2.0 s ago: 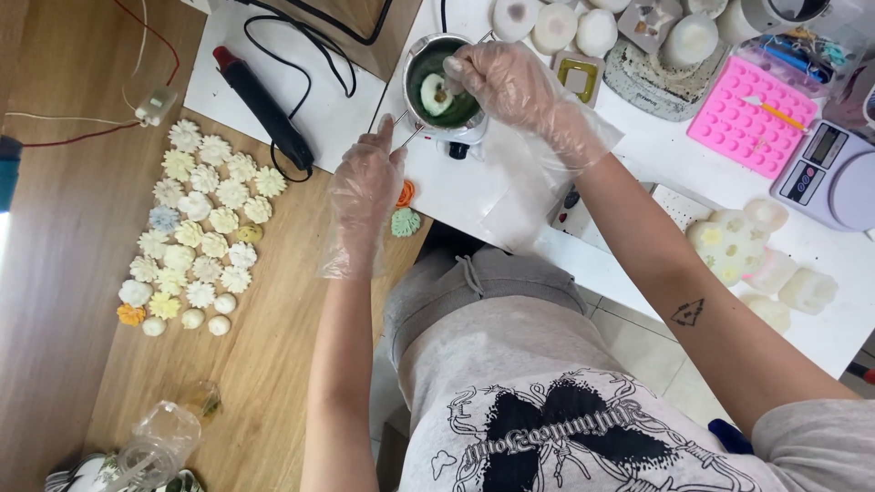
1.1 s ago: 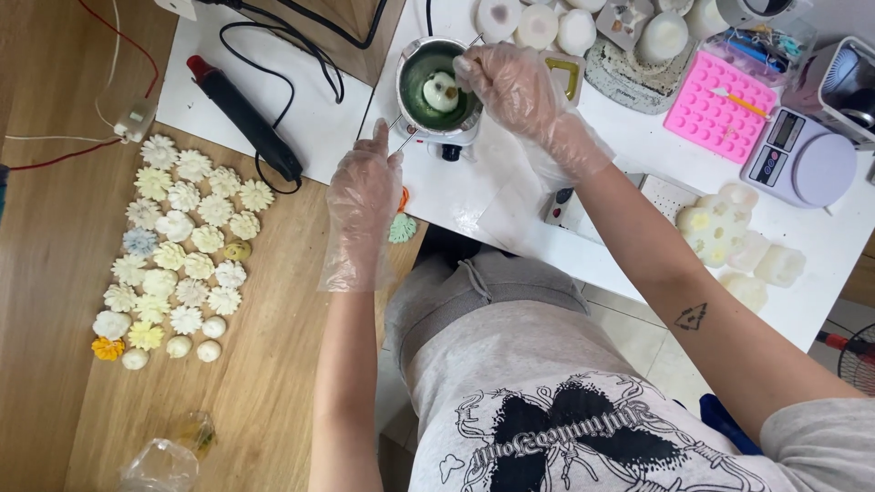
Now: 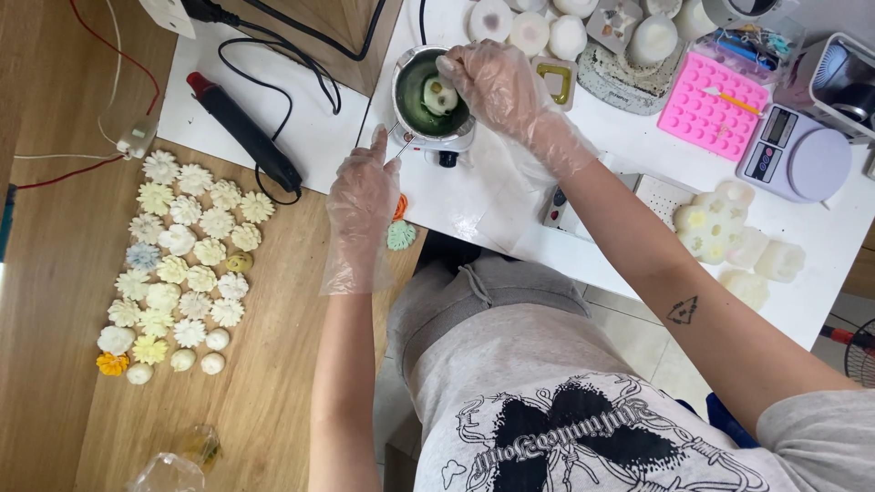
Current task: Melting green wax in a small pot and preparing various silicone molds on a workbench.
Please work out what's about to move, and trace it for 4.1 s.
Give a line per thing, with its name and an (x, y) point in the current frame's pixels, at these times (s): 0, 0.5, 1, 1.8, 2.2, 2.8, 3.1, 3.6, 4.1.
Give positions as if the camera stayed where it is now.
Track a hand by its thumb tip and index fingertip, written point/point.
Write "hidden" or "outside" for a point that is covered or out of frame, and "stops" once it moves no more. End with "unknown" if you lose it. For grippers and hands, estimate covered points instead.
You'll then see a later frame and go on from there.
flower-shaped wax piece: (439, 96) (438, 98) (440, 105) (444, 116) (432, 94) (438, 96) (429, 95) (449, 112) (426, 108)
right hand: (441, 66)/(455, 76) (438, 76)/(450, 87) (442, 79)/(451, 94) (437, 80)/(448, 98) (441, 71)/(450, 79) (441, 62)/(453, 72) (443, 67)/(456, 77) (440, 77)/(452, 100) (438, 74)/(460, 86)

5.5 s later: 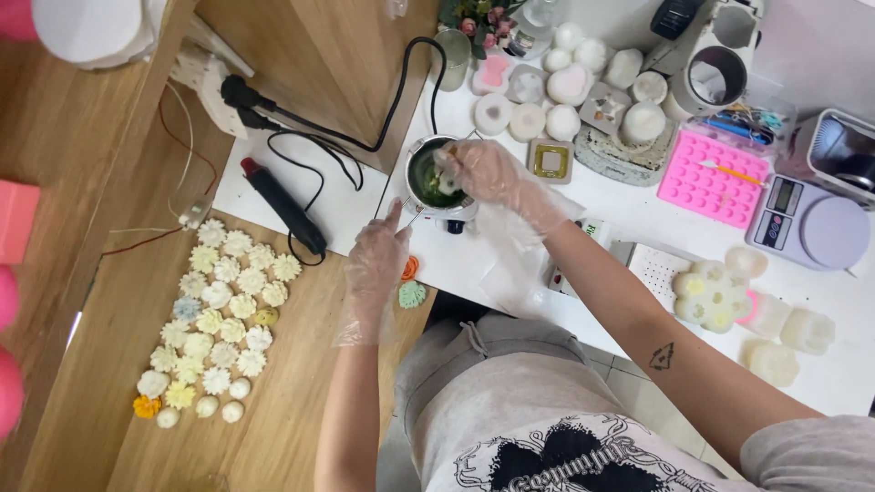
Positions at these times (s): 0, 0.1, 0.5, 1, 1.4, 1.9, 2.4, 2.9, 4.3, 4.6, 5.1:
small gold stirring spoon: (448, 169) (443, 163) (432, 173) (435, 203) (437, 192) (442, 187) (459, 170) (461, 180) (462, 199) (457, 193) (453, 208)
flower-shaped wax piece: (448, 182) (442, 178) (421, 175) (427, 204) (435, 198) (429, 197) (443, 191) (445, 197) (453, 199) (450, 209) (449, 224)
left hand: (408, 232)/(394, 201) (403, 233)/(389, 202) (403, 234)/(387, 202) (412, 258)/(395, 226) (405, 253)/(396, 225) (402, 244)/(397, 222) (399, 244)/(392, 218) (405, 242)/(400, 220) (413, 243)/(410, 225) (421, 248)/(414, 220) (425, 260)/(419, 231)
right hand: (440, 161)/(446, 170) (445, 150)/(447, 152) (437, 180)/(440, 179) (437, 202)/(435, 200) (425, 188)/(434, 196) (432, 174)/(445, 173) (450, 151)/(472, 158) (454, 172)/(468, 175) (457, 197)/(471, 198) (455, 177)/(469, 176) (450, 198)/(453, 189)

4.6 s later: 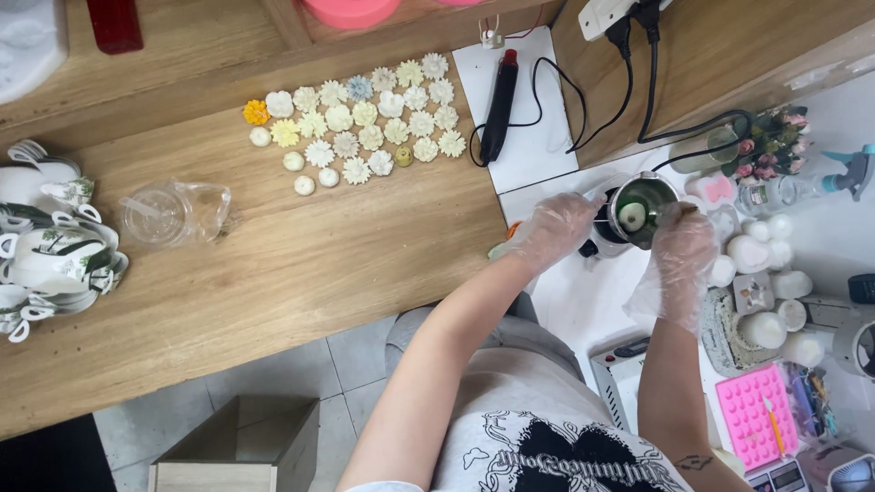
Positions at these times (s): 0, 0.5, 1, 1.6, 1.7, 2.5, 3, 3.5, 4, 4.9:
small gold stirring spoon: (654, 213) (655, 215) (656, 210) (659, 205) (656, 205) (655, 211) (666, 210) (694, 207) (691, 203) (682, 195)
flower-shaped wax piece: (632, 216) (635, 220) (638, 209) (628, 202) (628, 196) (630, 206) (649, 199) (667, 190) (670, 190) (660, 188)
right hand: (675, 202)/(673, 214) (670, 205)/(670, 206) (674, 197)/(653, 207) (669, 197)/(659, 204) (669, 196)/(663, 206) (678, 204)/(660, 216) (681, 207)/(659, 215) (722, 206)/(693, 213) (717, 199)/(683, 212) (700, 190)/(675, 202)

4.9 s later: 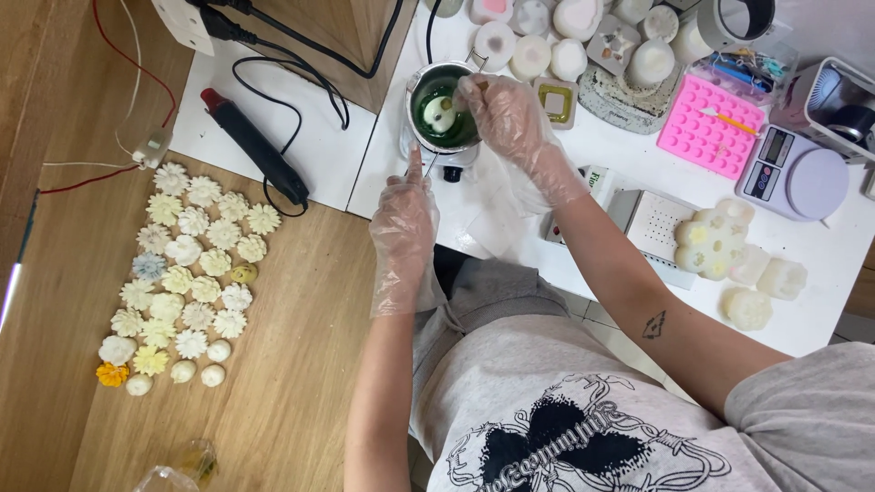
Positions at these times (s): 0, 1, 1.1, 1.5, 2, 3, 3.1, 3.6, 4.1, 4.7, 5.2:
small gold stirring spoon: (459, 97) (466, 108) (461, 106) (467, 111) (455, 115) (454, 118) (468, 107) (467, 107) (461, 108) (464, 106) (486, 86)
flower-shaped wax piece: (439, 113) (452, 118) (448, 112) (449, 123) (431, 121) (435, 135) (451, 133) (453, 127) (442, 121) (448, 132) (452, 118)
left hand: (421, 183)/(411, 146) (427, 189)/(415, 150) (427, 188)/(415, 151) (421, 191)/(414, 152) (431, 199)/(422, 151) (426, 193)/(419, 148) (429, 196)/(425, 151) (410, 175)/(421, 133) (410, 177)/(413, 134) (414, 184)/(410, 137) (416, 181)/(414, 139)
right hand: (463, 81)/(464, 102) (463, 96)/(464, 112) (462, 98)/(463, 110) (467, 101)/(475, 111) (452, 109)/(461, 125) (452, 101)/(462, 117) (463, 91)/(472, 108) (461, 93)/(470, 114) (460, 92)/(463, 117) (461, 87)/(466, 113) (494, 60)/(491, 75)

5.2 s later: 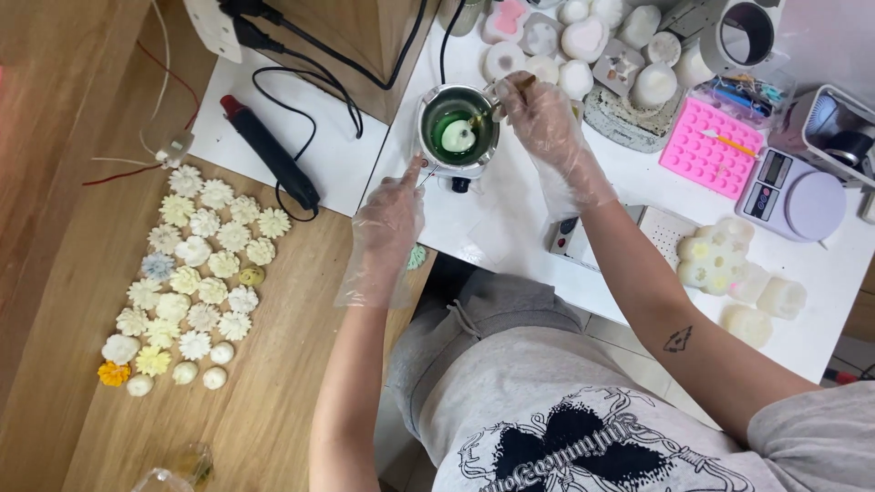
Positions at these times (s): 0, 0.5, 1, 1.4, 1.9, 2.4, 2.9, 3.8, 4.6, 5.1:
small gold stirring spoon: (492, 107) (483, 105) (486, 98) (484, 118) (473, 128) (477, 124) (479, 113) (478, 121) (474, 130) (471, 122)
flower-shaped wax piece: (458, 137) (455, 119) (448, 111) (442, 124) (442, 120) (444, 110) (449, 109) (447, 129) (451, 123) (450, 111)
right hand: (502, 83)/(498, 96) (503, 89)/(497, 99) (497, 94)/(492, 98) (507, 99)/(491, 120) (494, 113)/(482, 132) (492, 115)/(486, 123) (498, 112)/(492, 113) (505, 108)/(485, 124) (487, 120)/(484, 134) (480, 114)/(479, 128)

